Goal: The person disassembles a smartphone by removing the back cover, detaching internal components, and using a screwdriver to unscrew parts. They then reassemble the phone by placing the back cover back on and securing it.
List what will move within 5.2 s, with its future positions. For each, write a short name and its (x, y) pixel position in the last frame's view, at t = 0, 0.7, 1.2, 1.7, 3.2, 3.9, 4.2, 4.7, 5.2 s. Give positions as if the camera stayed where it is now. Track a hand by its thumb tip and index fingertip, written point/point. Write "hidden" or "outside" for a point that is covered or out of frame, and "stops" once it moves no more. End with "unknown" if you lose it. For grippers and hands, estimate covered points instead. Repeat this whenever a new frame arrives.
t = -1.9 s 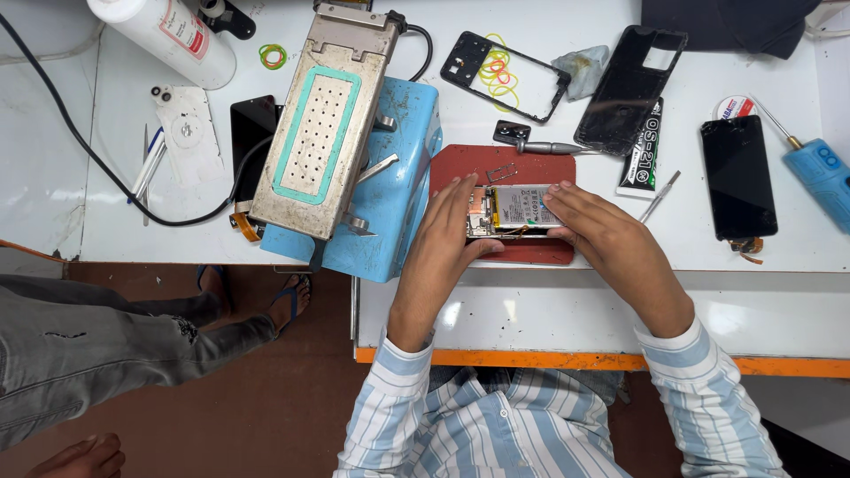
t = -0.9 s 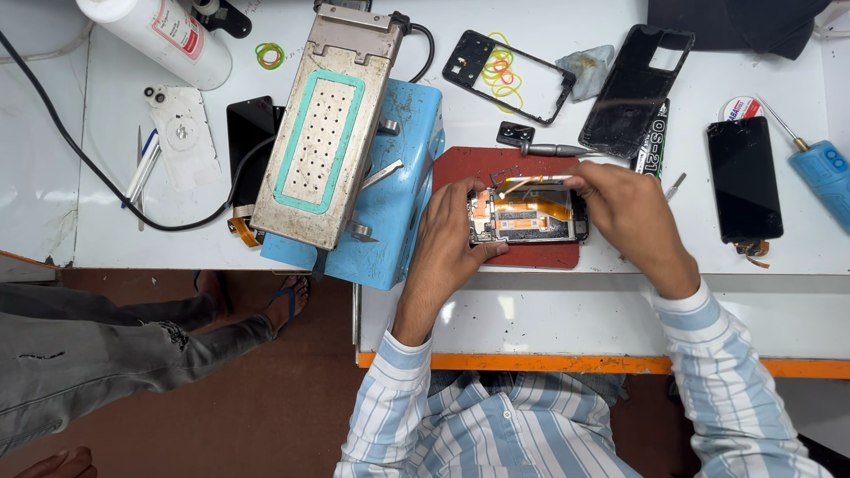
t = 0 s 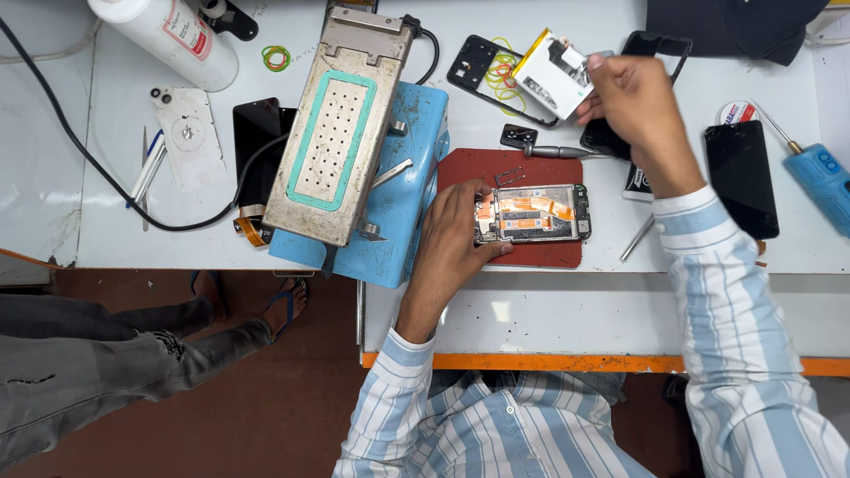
opened smartphone body with orange flex cable: (531, 215) (541, 217) (523, 206) (523, 211) (523, 245) (529, 251) (529, 240) (515, 221) (508, 217)
silver phone battery with yellow edge: (554, 74) (558, 107) stops
small black speaker module: hidden hidden (539, 267) (536, 273) (523, 306) (525, 307) (531, 300) (532, 285) (526, 281)
left hand: (510, 254)/(486, 191) (517, 257)/(511, 194) (464, 177)/(543, 153) (476, 180)/(541, 171) (483, 214)/(543, 214) (500, 216)/(543, 220) (489, 204)/(542, 214) (459, 179)/(553, 191) (454, 181)/(535, 169)
right hand: (589, 56)/(572, 87) (555, 207)/(548, 176) (542, 215)/(533, 219) (521, 197)/(524, 178) (526, 243)/(531, 223) (530, 244)/(537, 229) (525, 246)/(530, 228) (532, 330)/(535, 313) (537, 296)/(544, 266)

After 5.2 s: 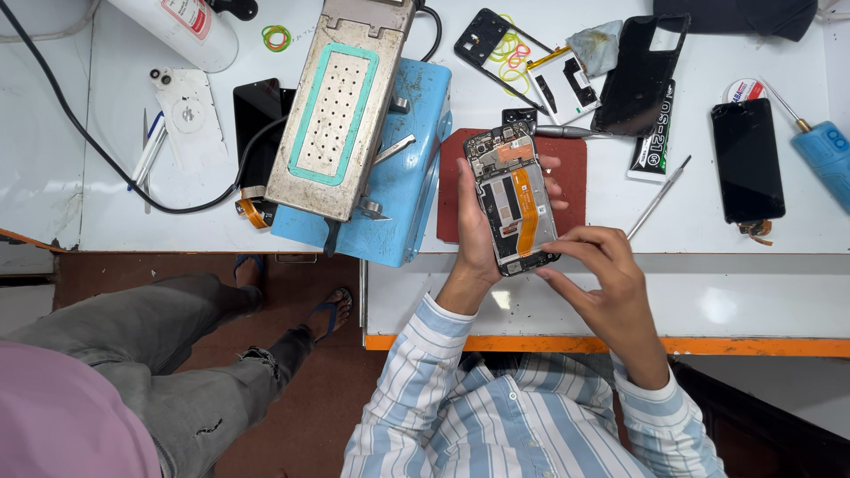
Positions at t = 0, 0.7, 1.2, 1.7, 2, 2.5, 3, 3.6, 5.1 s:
opened smartphone body with orange flex cable: (511, 199) (521, 200) (514, 196) (511, 191) (515, 189) (529, 186) (526, 189) (520, 207) (522, 213)
small black speaker module: (529, 263) (525, 263) (526, 254) (586, 183) stops
left hand: (456, 163)/(538, 151) (478, 163)/(562, 170) (468, 156)/(548, 164) (457, 152)/(531, 139) (465, 147)/(540, 133) (507, 204)/(517, 171) (518, 208)/(517, 179) (515, 189)/(517, 167) (513, 191)/(517, 172)
right hand: (540, 279)/(547, 249) (549, 267)/(547, 246) (549, 271)/(550, 262) (609, 191)/(610, 177) (583, 199)/(582, 183) (553, 209)/(543, 195) (551, 214)/(542, 199) (545, 231)/(539, 211) (548, 239)/(544, 220)

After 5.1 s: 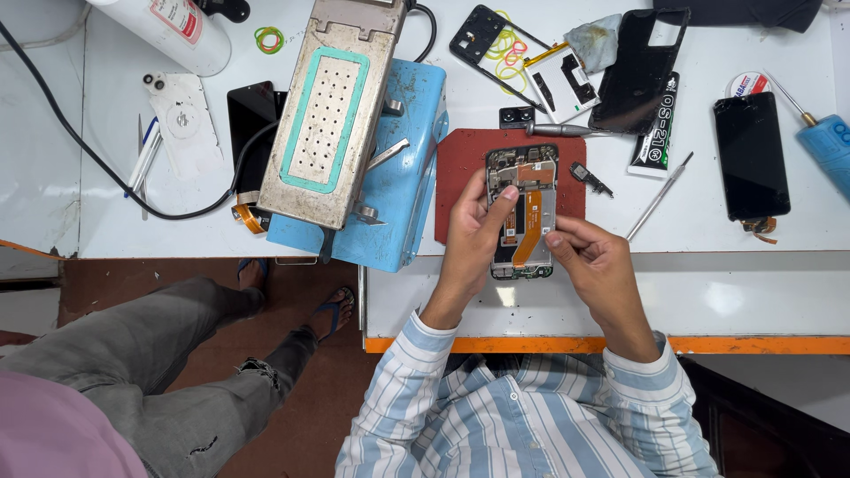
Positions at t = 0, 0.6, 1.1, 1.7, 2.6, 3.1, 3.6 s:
opened smartphone body with orange flex cable: (522, 212) (523, 230) (523, 228) (535, 235) (517, 209) (520, 212) (529, 222)
left hand: (512, 190)/(516, 171) (513, 207)/(517, 187) (484, 195)/(547, 181) (509, 215)/(538, 176) (486, 194)/(503, 137) (517, 211)/(495, 151) (528, 244)/(496, 156)
right hand: (549, 239)/(544, 219) (547, 258)/(542, 238) (551, 246)/(568, 219) (537, 232)/(540, 220) (524, 300)/(570, 231) (536, 265)/(528, 219) (535, 268)/(541, 225)

